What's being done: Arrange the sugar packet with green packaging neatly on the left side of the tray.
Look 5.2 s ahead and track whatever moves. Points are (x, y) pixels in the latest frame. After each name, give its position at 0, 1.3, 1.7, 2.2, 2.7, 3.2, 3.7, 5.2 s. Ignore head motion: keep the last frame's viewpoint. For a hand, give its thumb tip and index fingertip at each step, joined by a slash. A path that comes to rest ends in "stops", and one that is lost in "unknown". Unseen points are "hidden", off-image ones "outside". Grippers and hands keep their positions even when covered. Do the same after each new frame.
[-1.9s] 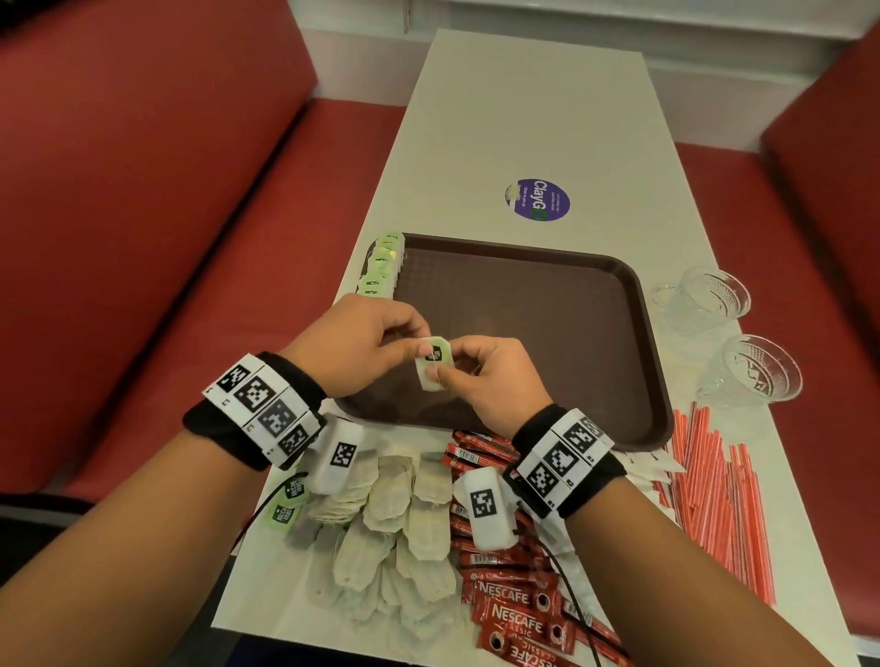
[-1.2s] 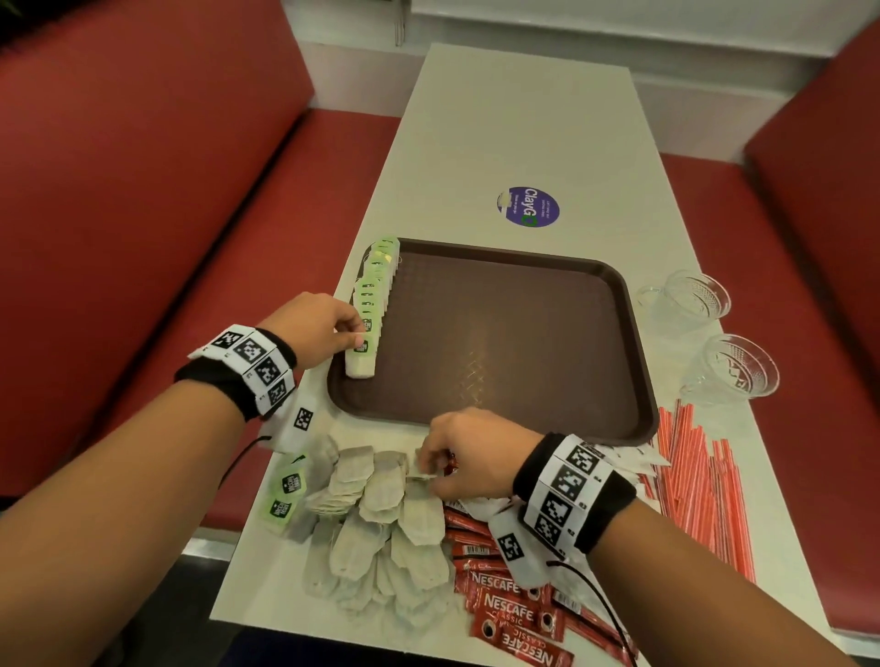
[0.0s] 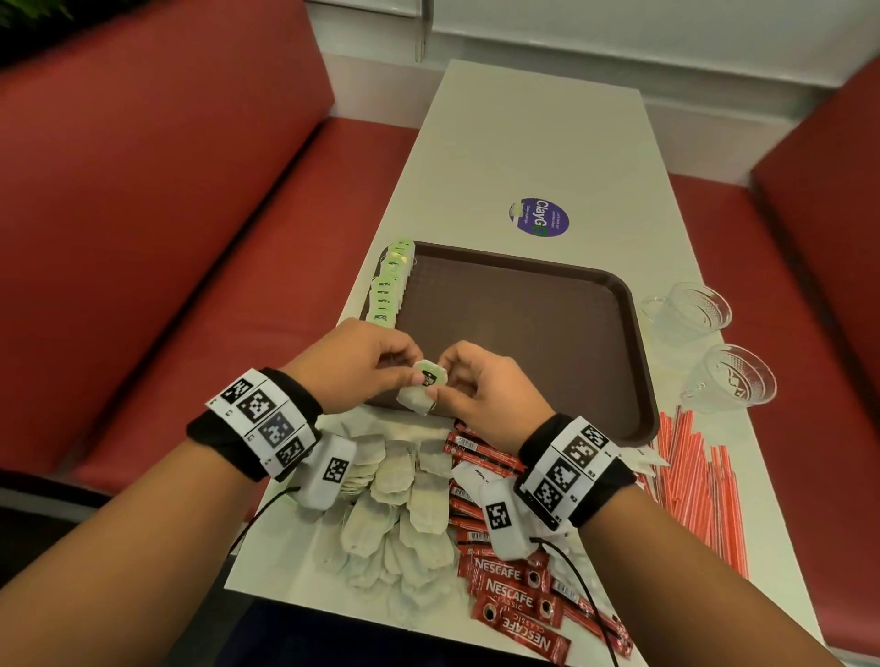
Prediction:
tea bag with green tag: (422, 388) (375, 353) hidden hidden hidden hidden hidden hidden
tea bag with green tag: (435, 459) (433, 437) (426, 389) (364, 352) (372, 358) (371, 360) (370, 363) hidden
tea bag with green tag: (429, 503) (429, 503) (429, 503) (431, 494) (437, 482) (459, 440) (475, 454) (450, 369)
tea bag with green tag: hidden hidden hidden hidden hidden (395, 470) (395, 482) (378, 361)
left hand: (424, 379)/(422, 376) (369, 370)/(377, 348) (427, 393)/(418, 385) (360, 343)/(356, 337) (379, 356)/(373, 333) (406, 391)/(403, 375) (404, 479)/(398, 473) (373, 362)/(370, 339)
right hand: (427, 389)/(437, 379) (440, 414)/(422, 419) (435, 375)/(426, 369) (424, 510)/(423, 478) (436, 481)/(432, 479) (451, 451)/(460, 450) (463, 451)/(484, 456) (452, 374)/(458, 371)

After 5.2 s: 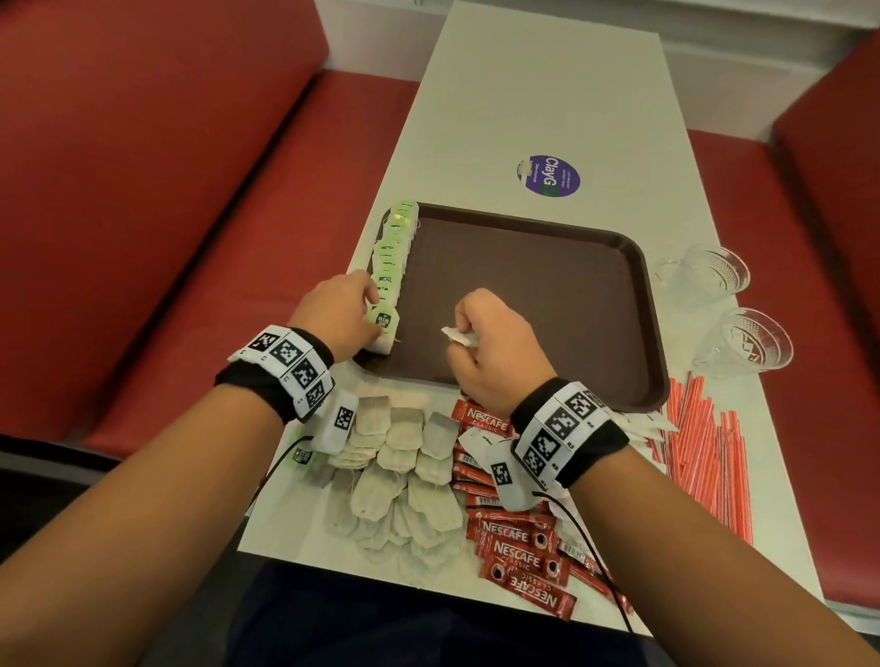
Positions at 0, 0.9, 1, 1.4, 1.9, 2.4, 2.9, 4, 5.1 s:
tea bag with green tag: (458, 336) (401, 356) (401, 361) (395, 367) (373, 335) (383, 341) hidden (378, 333) (378, 333)
tea bag with green tag: hidden hidden hidden hidden hidden hidden hidden (378, 391) (423, 234)
tea bag with green tag: hidden hidden hidden hidden hidden hidden hidden (413, 404) (491, 273)
tea bag with green tag: hidden hidden hidden hidden hidden hidden hidden (421, 395) (493, 268)
left hand: (378, 330)/(374, 306) (390, 324)/(391, 319) (388, 335)/(389, 324) (395, 391)/(396, 363) (376, 330)/(375, 310) (380, 351)/(375, 338) (371, 343)/(371, 338) (372, 375)/(371, 377) (421, 240)/(413, 223)
right hand: (459, 341)/(466, 338) (397, 315)/(401, 322) (408, 316)/(407, 318) (409, 381)/(406, 371) (426, 340)/(411, 343) (420, 344)/(399, 342) (413, 355)/(403, 358) (411, 415)/(423, 410) (460, 272)/(464, 277)

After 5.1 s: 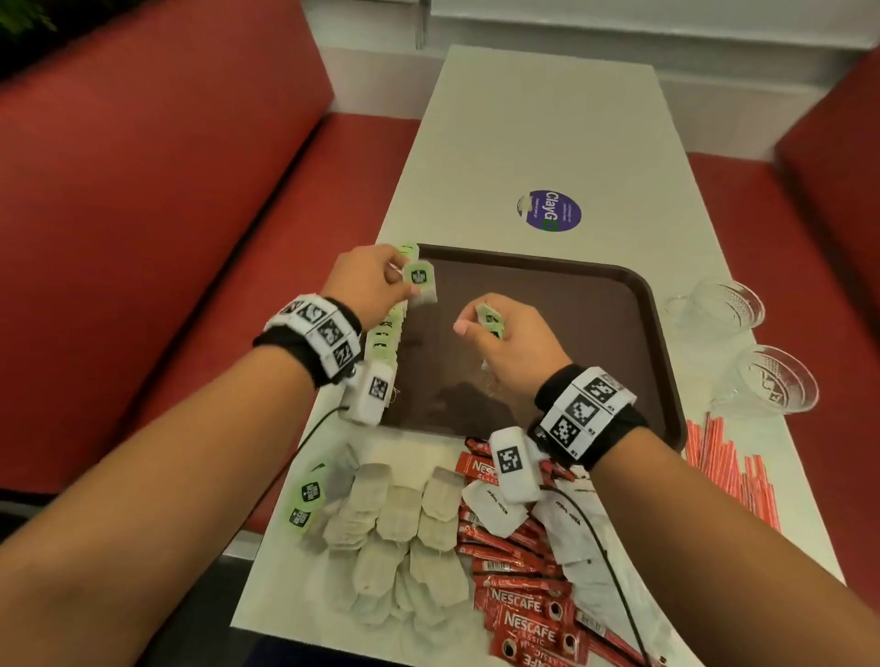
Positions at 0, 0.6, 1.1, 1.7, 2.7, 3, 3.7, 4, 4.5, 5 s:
tea bag with green tag: (421, 281) (426, 263) (434, 260) hidden hidden hidden hidden hidden hidden hidden
tea bag with green tag: (490, 323) (494, 300) (483, 301) (478, 287) (435, 254) (435, 256) (436, 262) (436, 262) (436, 262) hidden
tea bag with green tag: (492, 316) (501, 299) (500, 289) (504, 293) (503, 309) (503, 307) (495, 295) (492, 295) (433, 285) (424, 269)
left hand: (418, 287)/(410, 270) (423, 261)/(404, 244) (425, 280)/(426, 274) (472, 287)/(469, 285) (431, 247)/(421, 240) (437, 248)/(437, 229) (465, 249)/(447, 247) (483, 289)/(481, 282) (424, 275)/(421, 272) (418, 247)/(406, 247)
right hand: (458, 321)/(463, 326) (488, 324)/(476, 302) (476, 310)/(481, 284) (469, 306)/(490, 276) (497, 316)/(497, 312) (497, 314)/(498, 311) (495, 297)/(490, 296) (488, 297)/(488, 293) (460, 374)/(464, 354) (439, 486)/(423, 454)

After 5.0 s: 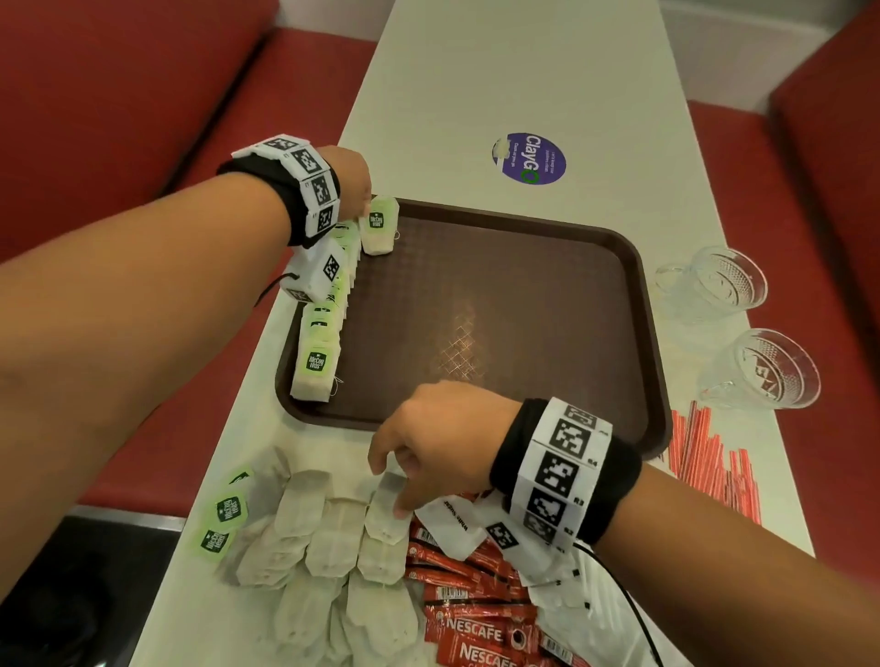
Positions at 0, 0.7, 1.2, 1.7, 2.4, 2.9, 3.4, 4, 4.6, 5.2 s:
tea bag with green tag: (378, 227) (380, 248) (368, 254) (368, 254) (368, 254) hidden hidden hidden hidden hidden
tea bag with green tag: (388, 507) (395, 506) (414, 505) (437, 505) (439, 451) (443, 337) (446, 305) (433, 309) (375, 255) (381, 262)
tea bag with green tag: hidden hidden hidden (338, 536) (373, 424) (368, 244) (375, 246) hidden hidden hidden
left hand: (370, 200)/(356, 198) (397, 230)/(374, 226) (386, 429)/(378, 424) (344, 541)/(348, 519) (358, 445)/(359, 441) (352, 245)/(353, 226) (365, 227)/(364, 220) (441, 244)/(429, 255) (374, 246)/(363, 231) (383, 261)/(386, 259)
right hand: (384, 504)/(367, 461) (392, 514)/(392, 484) (395, 492)/(417, 486) (435, 503)/(440, 507) (378, 451)/(396, 459) (443, 315)/(412, 323) (454, 304)/(444, 304) (438, 306)/(444, 300) (391, 492)/(397, 453) (373, 591)/(370, 514)

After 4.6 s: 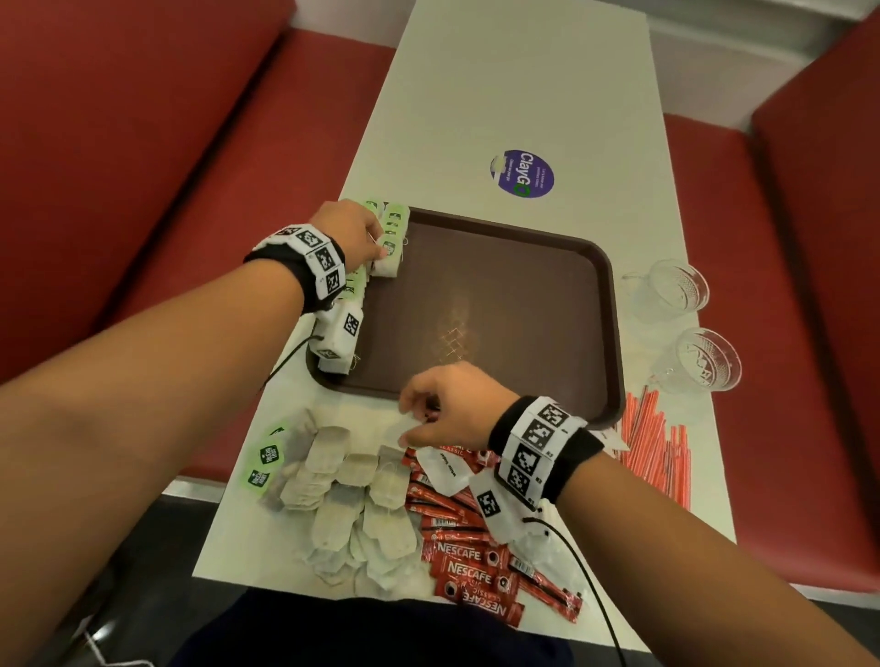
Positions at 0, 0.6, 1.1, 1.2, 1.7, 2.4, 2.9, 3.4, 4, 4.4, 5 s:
tea bag with green tag: (389, 481) (389, 482) (387, 474) (390, 467) (416, 417) (440, 355) (457, 326) (459, 329) (447, 319) (436, 307) (380, 279)
tea bag with green tag: hidden hidden hidden hidden (380, 421) (403, 338) (372, 258) (386, 260) (387, 254) (388, 248) hidden
left hand: (388, 248)/(378, 235) (394, 261)/(396, 258) (394, 365)/(393, 360) (384, 433)/(379, 411) (373, 417)/(368, 420) (402, 352)/(403, 341) (365, 264)/(359, 242) (371, 255)/(364, 234) (413, 254)/(382, 253) (432, 314)/(430, 306) (379, 269)/(374, 263)
right hand: (400, 441)/(405, 414) (384, 514)/(381, 462) (391, 484)/(388, 468) (391, 480)/(390, 464) (408, 425)/(420, 434) (398, 346)/(404, 349) (446, 338)/(453, 313) (453, 337)/(461, 339) (442, 322)/(447, 322) (429, 312)/(432, 313) (387, 487)/(397, 452)

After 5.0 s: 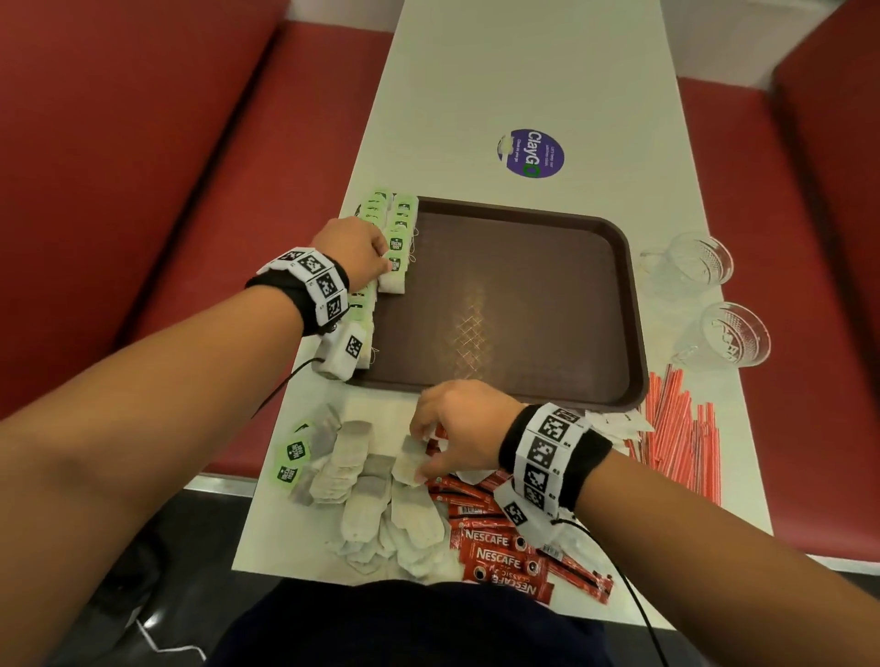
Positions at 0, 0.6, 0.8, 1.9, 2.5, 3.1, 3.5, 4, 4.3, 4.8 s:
tea bag with green tag: (410, 461) (403, 458) (408, 450) (418, 416) (408, 382) (448, 338) (458, 325) (458, 328) (445, 317) (418, 300)
tea bag with green tag: hidden hidden hidden (336, 423) (365, 372) (412, 325) (389, 284) (394, 277) hidden hidden
tea bag with green tag: hidden hidden hidden hidden (364, 411) (371, 428) stops
left hand: (392, 261)/(386, 256) (415, 258)/(385, 251) (409, 262)/(385, 256) (320, 442)/(333, 411) (365, 391)/(374, 378) (415, 316)/(411, 313) (393, 265)/(392, 261) (400, 285)/(396, 263) (427, 263)/(418, 261) (408, 286)/(410, 287)
right hand: (412, 478)/(420, 443) (407, 468)/(410, 460) (408, 459)/(415, 449) (410, 423)/(424, 414) (381, 397)/(372, 382) (431, 342)/(424, 341) (448, 328)/(456, 312) (453, 337)/(463, 333) (441, 319)/(446, 325) (432, 335)/(435, 323)

